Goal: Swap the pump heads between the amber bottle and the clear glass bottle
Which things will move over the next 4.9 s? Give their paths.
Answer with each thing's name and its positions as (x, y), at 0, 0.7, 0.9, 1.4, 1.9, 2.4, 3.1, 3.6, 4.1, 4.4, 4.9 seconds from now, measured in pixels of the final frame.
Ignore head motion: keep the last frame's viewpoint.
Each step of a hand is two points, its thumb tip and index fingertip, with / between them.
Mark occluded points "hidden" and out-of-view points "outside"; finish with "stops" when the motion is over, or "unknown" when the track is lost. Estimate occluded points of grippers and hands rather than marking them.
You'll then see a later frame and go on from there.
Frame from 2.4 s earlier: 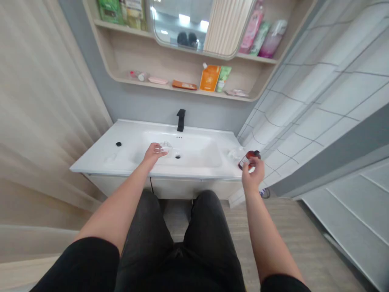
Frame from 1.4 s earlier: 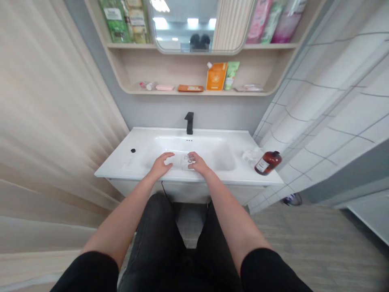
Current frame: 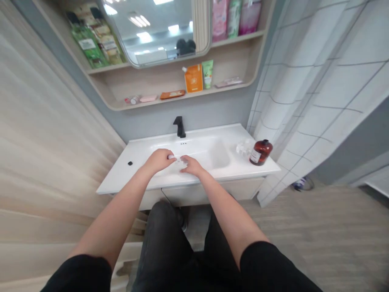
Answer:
clear bottle: (182, 164) (182, 164) (182, 162) (182, 164) (183, 164) (182, 163) (182, 164) (182, 164) (180, 165) (178, 161) (108, 170)
white pump head: (173, 157) (176, 159) (177, 157) (177, 159) (177, 159) (177, 158) (177, 158) (176, 159) (175, 158) (172, 156) (102, 167)
left hand: (175, 158)/(174, 159) (179, 160)/(177, 160) (178, 161)/(175, 155) (179, 161)/(178, 158) (179, 160)/(178, 157) (178, 162)/(177, 156) (179, 162)/(176, 157) (179, 162)/(177, 158) (177, 160)/(176, 156) (177, 160)/(171, 153) (116, 168)/(101, 166)
right hand: (180, 172)/(180, 160) (181, 171)/(182, 160) (180, 169)/(182, 159) (180, 169)/(183, 159) (181, 169)/(183, 159) (181, 168)/(183, 159) (180, 169)/(182, 159) (180, 171)/(180, 158) (180, 161)/(181, 160) (182, 156)/(182, 154) (182, 162)/(182, 160)

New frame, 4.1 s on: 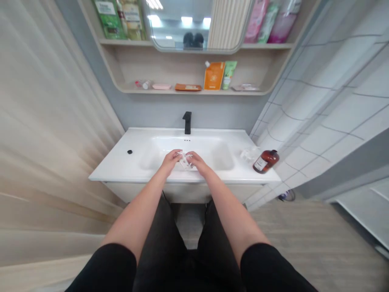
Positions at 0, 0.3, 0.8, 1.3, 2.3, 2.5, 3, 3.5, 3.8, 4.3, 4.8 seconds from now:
clear bottle: (186, 162) (185, 157) (107, 156) (111, 154) (119, 151) stops
white pump head: (183, 154) (179, 151) (101, 151) (105, 149) (113, 144) stops
clear glass bottle: (246, 155) (246, 155) (246, 155) (246, 155) (246, 155) (246, 155) (237, 153) (227, 152) (194, 160) (185, 162) (187, 161)
white pump head: (254, 150) (254, 150) (254, 150) (254, 150) (254, 150) (248, 150) (229, 151) (208, 152) (195, 152) (184, 156) (188, 156)
left hand: (183, 156)/(182, 152) (183, 157)/(177, 149) (115, 155)/(99, 150) unknown
right hand: (186, 158)/(187, 157) (188, 153)/(188, 151) (187, 159)/(186, 157) (187, 157)/(187, 156) (212, 149)/(213, 145) (234, 142)/(237, 137) unknown

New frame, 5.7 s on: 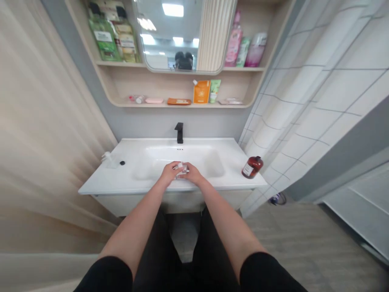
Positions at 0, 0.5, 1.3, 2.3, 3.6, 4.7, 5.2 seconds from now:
white pump head: (181, 165) (180, 164) (180, 165) (180, 165) (177, 156) (100, 180) (106, 182)
left hand: (184, 168)/(182, 165) (182, 170)/(179, 165) (183, 170)/(178, 165) (183, 170)/(177, 165) (178, 157)/(176, 157) (104, 181)/(97, 182) (111, 181)/(106, 180)

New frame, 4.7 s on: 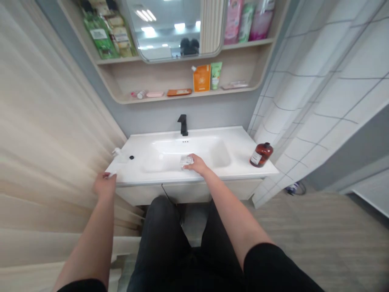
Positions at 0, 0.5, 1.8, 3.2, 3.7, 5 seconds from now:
amber bottle with white label: (261, 155) (261, 155) (261, 155) (193, 157) stops
clear glass bottle: hidden (186, 163) (182, 157) (178, 154) stops
left hand: (116, 175)/(110, 176) (122, 175)/(118, 174) (187, 164)/(181, 155) (183, 160)/(174, 151) stops

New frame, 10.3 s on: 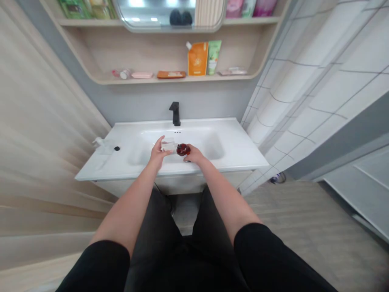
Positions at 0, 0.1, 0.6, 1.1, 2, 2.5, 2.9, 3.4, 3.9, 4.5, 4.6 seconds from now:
clear glass bottle: (168, 147) (168, 147) (168, 147) (168, 147) (169, 145) (170, 141) (172, 137) (174, 133) (179, 131) (183, 130) (183, 129)
left hand: (173, 152)/(165, 136) (173, 152)/(165, 136) (173, 152)/(165, 137) (173, 152)/(165, 137) (174, 151)/(167, 134) (175, 149)/(170, 131) (176, 147)/(173, 128) (178, 143)/(178, 125) (180, 141)/(183, 123) (182, 139)/(187, 123) (182, 139)/(187, 123)

